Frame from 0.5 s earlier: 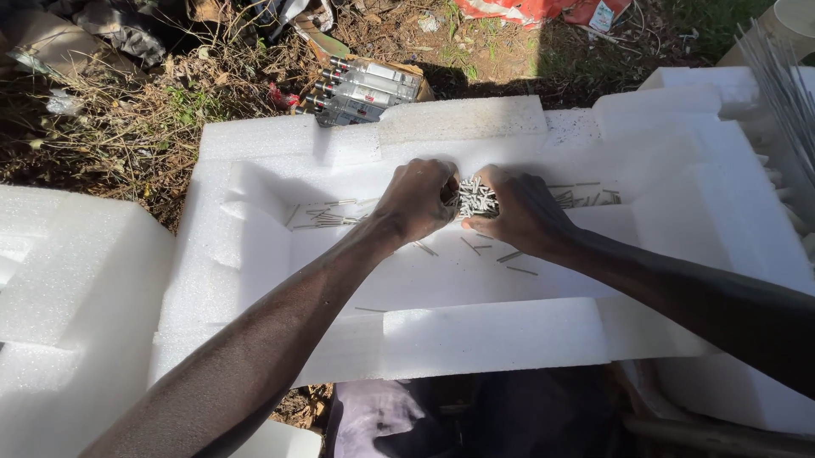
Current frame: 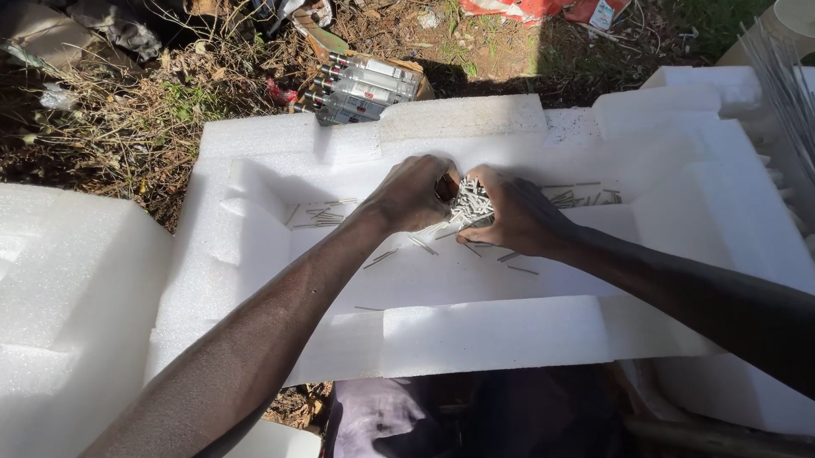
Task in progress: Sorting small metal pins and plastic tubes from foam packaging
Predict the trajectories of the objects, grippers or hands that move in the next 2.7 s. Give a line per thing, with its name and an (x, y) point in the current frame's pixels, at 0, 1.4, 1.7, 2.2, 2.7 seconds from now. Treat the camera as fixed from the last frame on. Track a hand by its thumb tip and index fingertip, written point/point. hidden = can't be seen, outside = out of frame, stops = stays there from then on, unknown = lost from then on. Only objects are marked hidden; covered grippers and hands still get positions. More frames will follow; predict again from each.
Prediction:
bunch of small metal pins: (470, 204) (454, 205) (449, 209) stops
left hand: (449, 210)/(455, 192) (435, 185)/(449, 194) (429, 179)/(452, 181) stops
right hand: (461, 239)/(466, 187) (449, 220)/(464, 208) stops

